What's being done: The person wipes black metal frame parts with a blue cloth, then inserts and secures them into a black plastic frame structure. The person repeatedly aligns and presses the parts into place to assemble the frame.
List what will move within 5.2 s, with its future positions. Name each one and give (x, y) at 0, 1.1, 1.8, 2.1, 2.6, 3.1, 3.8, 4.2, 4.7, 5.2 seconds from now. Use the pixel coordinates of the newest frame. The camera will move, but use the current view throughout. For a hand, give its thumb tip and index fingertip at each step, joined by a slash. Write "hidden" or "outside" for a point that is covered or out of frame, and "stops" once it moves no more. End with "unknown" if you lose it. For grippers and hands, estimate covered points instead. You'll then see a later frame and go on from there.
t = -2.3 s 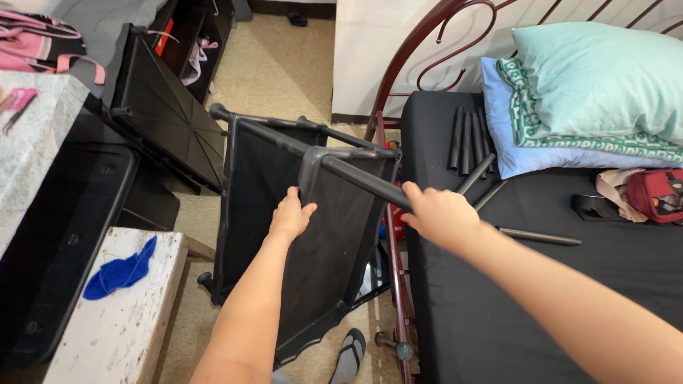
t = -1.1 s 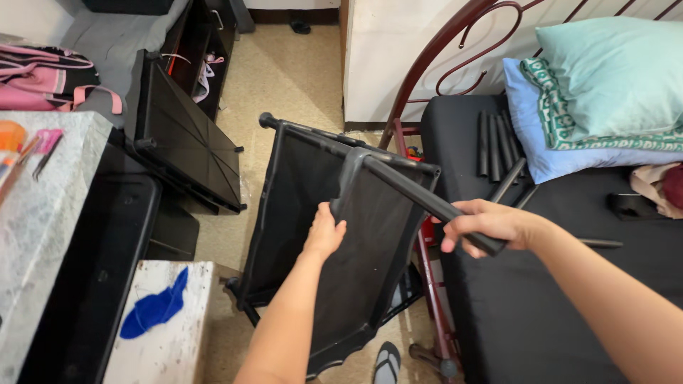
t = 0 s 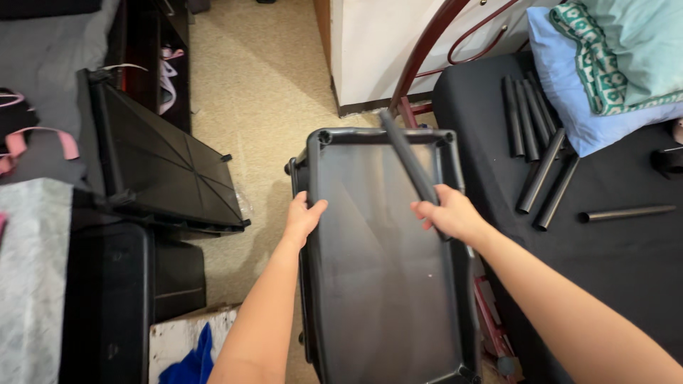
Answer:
black tube: (414, 173) (367, 231) (284, 354) (288, 346) (296, 340) (267, 354) outside outside (424, 380) (381, 367)
blue cloth: (192, 363) (192, 363) (192, 363) (192, 363) (192, 363) outside (355, 343) (420, 361) outside (429, 344)
black plastic shelf rack: (379, 256) (316, 293) stops
left hand: (325, 202)/(319, 196) (338, 248)/(340, 248) (285, 357)/(287, 337) (269, 344)/(273, 332) (251, 339)/(236, 330) (252, 368)/(257, 344) (308, 293)/(292, 283) (313, 275)/(327, 280) (397, 343)/(364, 298) (365, 258)/(366, 260)
right hand: (415, 205)/(424, 205) (369, 256)/(375, 252) outside/(294, 351) (281, 383)/(302, 336) (293, 371)/(309, 331) outside/(290, 352) outside outside outside/(446, 354) outside/(424, 360)

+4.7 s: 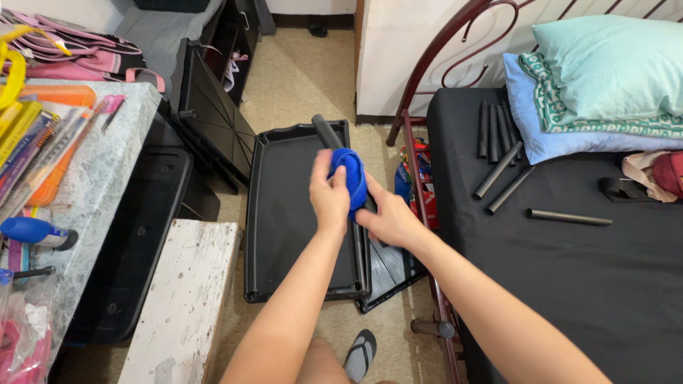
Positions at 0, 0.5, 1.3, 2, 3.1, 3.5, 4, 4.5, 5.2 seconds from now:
black tube: (347, 171) (327, 164) (304, 134) (315, 99) (420, 89) (377, 112) (406, 79) (332, 133) (344, 139)
blue cloth: (349, 179) (357, 170) (291, 95) (332, 115) (401, 147) (312, 156) (275, 122) (333, 134) (299, 129)
left hand: (340, 167)/(328, 153) (333, 136)/(335, 144) (269, 68)/(282, 81) (326, 89)/(326, 93) (417, 127)/(417, 133) (340, 149)/(341, 149) (256, 77)/(278, 91) (313, 99)/(310, 103) (269, 87)/(287, 97)
right hand: (362, 215)/(362, 168) (346, 210)/(350, 168) (315, 175)/(322, 160) (340, 151)/(350, 121) (445, 23)/(439, 39) (416, 78)/(423, 66) (434, 111)/(449, 95) (349, 169)/(353, 149) (368, 169)/(360, 168)

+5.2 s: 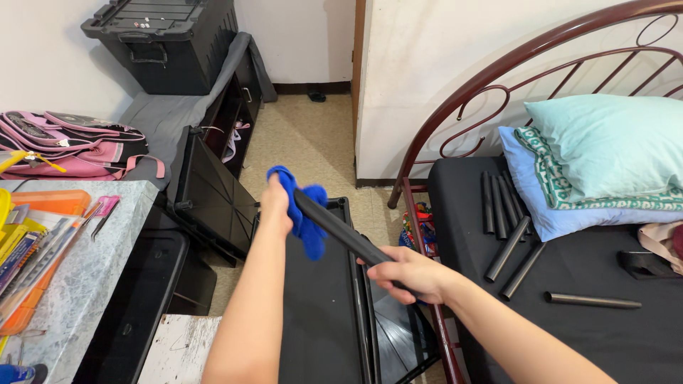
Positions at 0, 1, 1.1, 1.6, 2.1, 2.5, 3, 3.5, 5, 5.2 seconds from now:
black tube: (347, 237) (343, 228) (349, 216) (344, 228) (359, 186) (383, 195) (431, 180) (353, 215) (352, 198) (354, 202)
blue cloth: (302, 211) (309, 209) (342, 206) (294, 178) (381, 197) (377, 230) (293, 243) (357, 215) (364, 211) (363, 224)
left hand: (272, 171)/(290, 177) (331, 188)/(305, 167) (348, 198)/(323, 177) (267, 160)/(284, 161) (364, 182)/(377, 188) (386, 217)/(390, 212) (308, 210)/(320, 208) (354, 187)/(338, 185) (362, 186)/(361, 184) (370, 201)/(368, 192)
right hand: (373, 272)/(364, 266) (372, 269)/(364, 233) (375, 256)/(367, 227) (384, 253)/(379, 242) (381, 203)/(367, 233) (406, 197)/(414, 159) (466, 206)/(480, 189) (365, 250)/(374, 228) (366, 231)/(366, 225) (396, 183)/(392, 183)

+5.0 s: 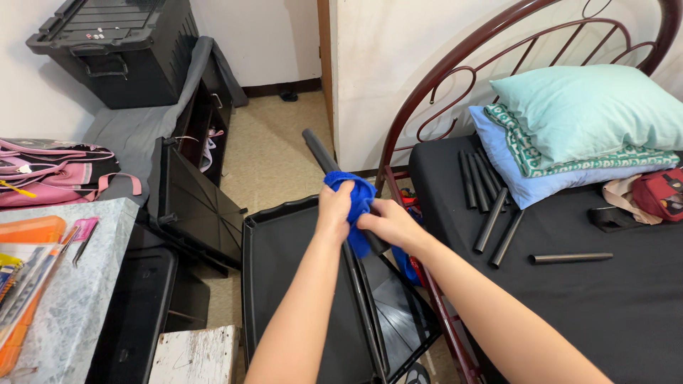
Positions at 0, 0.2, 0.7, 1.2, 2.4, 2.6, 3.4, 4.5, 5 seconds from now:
black tube: (344, 190) (350, 193) (367, 200) (361, 201) (498, 234) (506, 238) (516, 228) stops
blue cloth: (354, 203) (356, 215) (343, 264) (344, 188) (392, 205) (393, 211) (423, 216) (358, 315) (342, 326)
left hand: (350, 178)/(348, 177) (360, 191)/(357, 184) (358, 233)/(363, 231) (333, 162)/(345, 166) (395, 184)/(383, 176) (398, 199)/(386, 187) (420, 205)/(419, 201) (264, 360)/(266, 356) outside
right hand: (360, 222)/(359, 216) (384, 171)/(379, 172) (387, 148)/(376, 160) (360, 195)/(355, 175) (507, 237)/(505, 229) (512, 237)/(511, 232) (434, 224)/(431, 199) (356, 314)/(361, 306) (331, 372)/(317, 337)

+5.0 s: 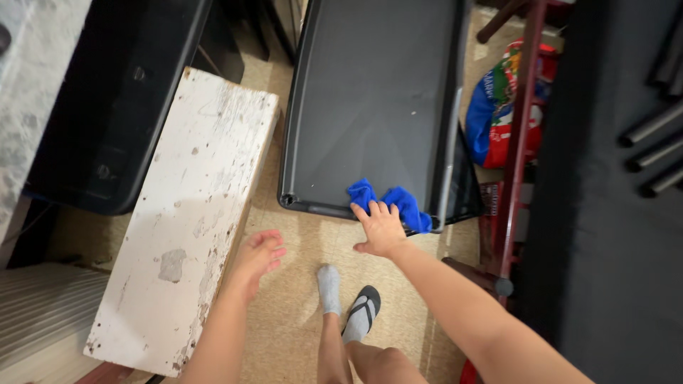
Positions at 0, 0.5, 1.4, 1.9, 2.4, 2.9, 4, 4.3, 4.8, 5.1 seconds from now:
blue cloth: (391, 204) (410, 179) (479, 26) outside (407, 107) (372, 173) (475, 147) (507, 138) (470, 144) (443, 106)
black plastic shelf rack: (374, 107) (373, 102) (420, 161) (425, 136) (414, 88) (416, 60) (466, 128) (505, 123) (480, 113) (479, 103)
left hand: (275, 240)/(278, 234) (274, 257)/(275, 251) (330, 122)/(293, 94) (326, 67)/(263, 54) (299, 29)/(267, 45) (303, 55)/(283, 52) outside outside (415, 16)/(378, 40) (402, 18)/(375, 42)
right hand: (359, 246)/(355, 204) (378, 205)/(373, 189) (448, 89)/(449, 27) outside (399, 83)/(412, 75) (354, 118)/(372, 114) (503, 110)/(537, 86) (580, 85)/(607, 66) (507, 123)/(523, 104) (462, 114)/(489, 78)

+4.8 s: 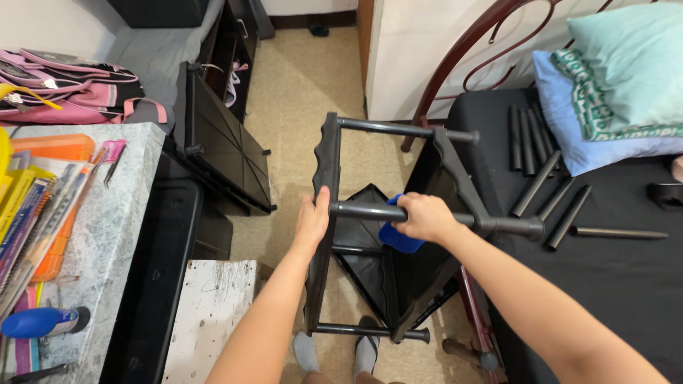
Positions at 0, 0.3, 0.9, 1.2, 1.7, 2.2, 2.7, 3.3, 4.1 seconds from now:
blue cloth: (400, 229) (377, 207) (378, 262) (384, 246) (354, 153) (224, 255) (227, 278) stops
black plastic shelf rack: (384, 219) (384, 211) (386, 206) (386, 207) (388, 217) (381, 217) (376, 212) (380, 207) (349, 212)
left hand: (324, 186)/(313, 193) (320, 183)/(313, 192) (335, 188)/(325, 196) (329, 192)/(321, 201) (331, 204)/(311, 194) (331, 206)/(317, 195) (320, 194)/(318, 200) (317, 177)/(300, 176) (369, 221)/(356, 210)
right hand: (395, 225)/(401, 211) (373, 223)/(380, 199) (364, 222)/(368, 221) (360, 226)/(369, 224) (344, 158)/(341, 151) (259, 187)/(256, 162) (356, 228)/(367, 228) (456, 227)/(456, 177) (436, 225)/(436, 217)

